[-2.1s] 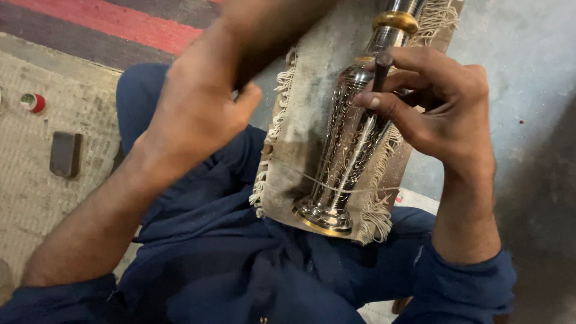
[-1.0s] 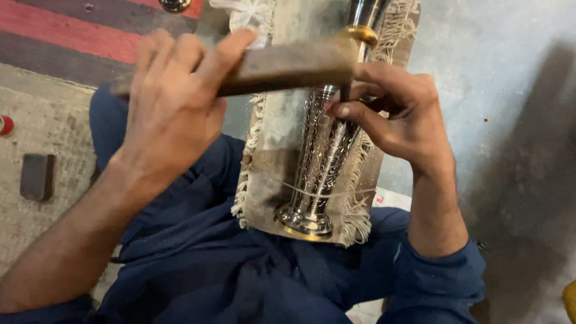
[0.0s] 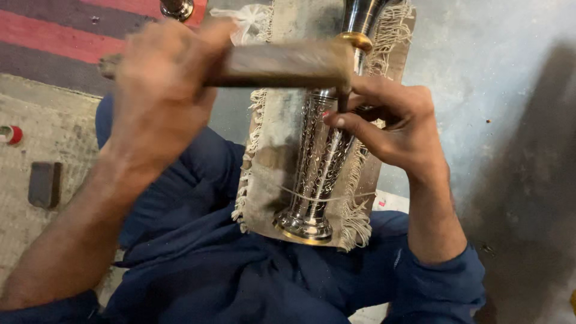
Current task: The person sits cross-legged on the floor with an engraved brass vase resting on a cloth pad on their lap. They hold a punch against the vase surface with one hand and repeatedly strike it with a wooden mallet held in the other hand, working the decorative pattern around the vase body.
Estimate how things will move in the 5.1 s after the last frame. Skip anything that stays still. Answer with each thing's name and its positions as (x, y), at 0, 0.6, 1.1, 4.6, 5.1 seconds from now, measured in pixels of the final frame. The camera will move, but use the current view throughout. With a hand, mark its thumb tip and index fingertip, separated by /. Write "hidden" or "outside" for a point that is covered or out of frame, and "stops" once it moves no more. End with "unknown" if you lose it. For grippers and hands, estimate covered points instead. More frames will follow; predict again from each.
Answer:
wooden stick mallet: (234, 66) (210, 91) (226, 92) (335, 10) (295, 30)
dark metal punch: (342, 104) (423, 95) (398, 107) (382, 111) (397, 108)
left hand: (208, 83)/(215, 41) (221, 134)/(212, 99) (261, 133)/(253, 97) (270, 16)/outside (252, 45)/outside
right hand: (338, 122)/(339, 84) (409, 101)/(436, 80) (384, 107)/(415, 90) (367, 108)/(398, 100) (379, 107)/(412, 90)

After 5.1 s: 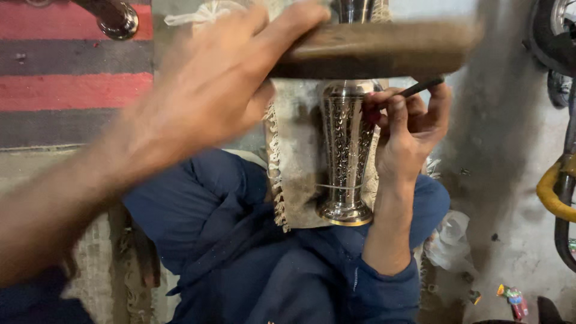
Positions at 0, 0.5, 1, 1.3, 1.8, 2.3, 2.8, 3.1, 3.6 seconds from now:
wooden stick mallet: (320, 52) (300, 70) (333, 45) (284, 59) (325, 44) (288, 55) (336, 35) (334, 34) (352, 32)
dark metal punch: (409, 92) (385, 103) (385, 104) (384, 104) (384, 104) (387, 103) (386, 102) stops
left hand: (267, 72)/(311, 24) (261, 98)/(286, 43) (262, 55)/(305, 25) (264, 55)/(298, 30) (261, 51)/(292, 34) (271, 56)/(292, 34) (269, 53)/(288, 35) (261, 46)/(293, 35) (268, 43)/(289, 14)
right hand: (392, 95)/(419, 70) (369, 106)/(396, 88) stops

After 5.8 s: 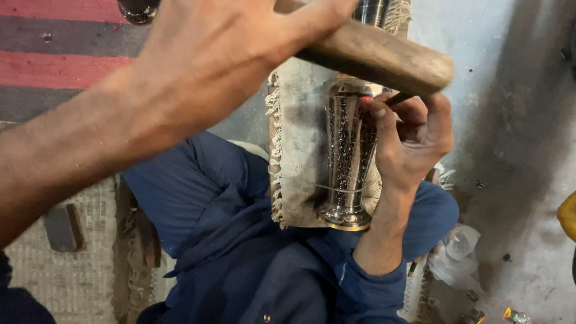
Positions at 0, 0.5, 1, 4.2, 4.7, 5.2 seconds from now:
wooden stick mallet: (311, 36) (304, 29) (297, 23) hidden (338, 16) (395, 9)

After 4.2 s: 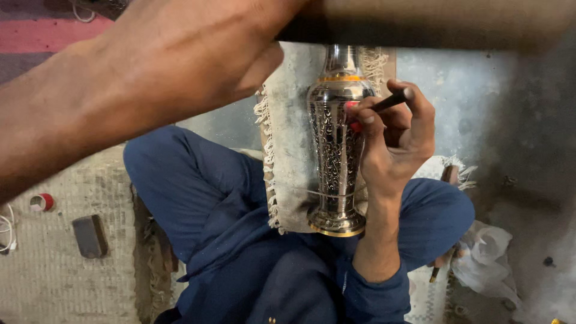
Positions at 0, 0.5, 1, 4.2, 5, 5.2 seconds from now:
wooden stick mallet: hidden (292, 25) (348, 11) hidden (315, 45) (308, 52)
dark metal punch: (384, 104) (386, 103) (385, 101) (386, 116) (381, 115) (388, 114)
right hand: (367, 107)/(396, 89) (370, 107)/(402, 86) (370, 104)/(399, 88) (366, 118)/(398, 103) (366, 117)/(395, 98) (372, 118)/(403, 99)

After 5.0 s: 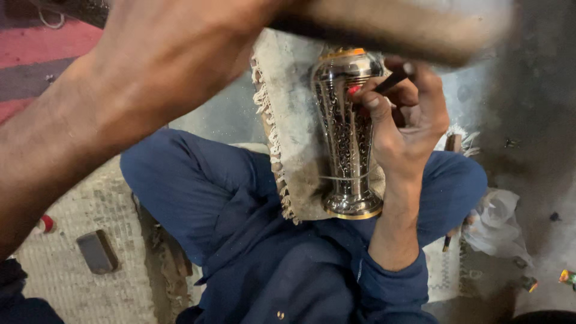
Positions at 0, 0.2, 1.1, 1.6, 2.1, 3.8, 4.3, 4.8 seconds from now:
wooden stick mallet: (315, 14) (307, 23) (270, 63) (267, 55) (256, 68) (281, 41) (306, 34) (265, 114)
dark metal punch: (387, 85) (394, 83) (384, 96) (386, 96) (391, 95) (389, 93) (397, 92) (447, 79)
right hand: (371, 88)/(401, 65) (379, 89)/(409, 65) (367, 95)/(399, 77) (368, 97)/(408, 80) (379, 97)/(417, 84) (374, 95)/(407, 71) (382, 94)/(415, 77) (428, 85)/(459, 64)

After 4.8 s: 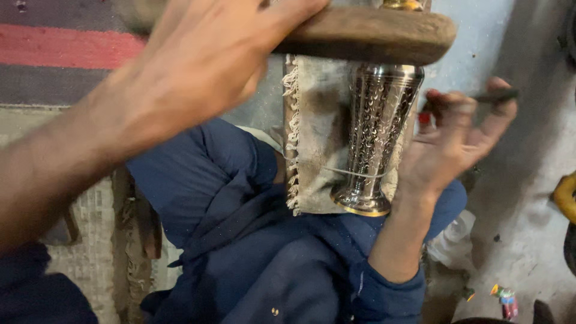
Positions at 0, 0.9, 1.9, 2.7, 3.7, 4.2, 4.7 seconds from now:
wooden stick mallet: (315, 95) (240, 166) (247, 159) (310, 74) (308, 58) (304, 82) (309, 75)
dark metal punch: (472, 99) (460, 95) (396, 76) (391, 73) (393, 80) (391, 86) (393, 82)
right hand: (457, 101)/(484, 89) (457, 94)/(456, 87) (390, 86)/(393, 51) (382, 89)/(391, 53) (384, 96)/(389, 62) (384, 98)/(389, 67) (385, 96)/(388, 67)

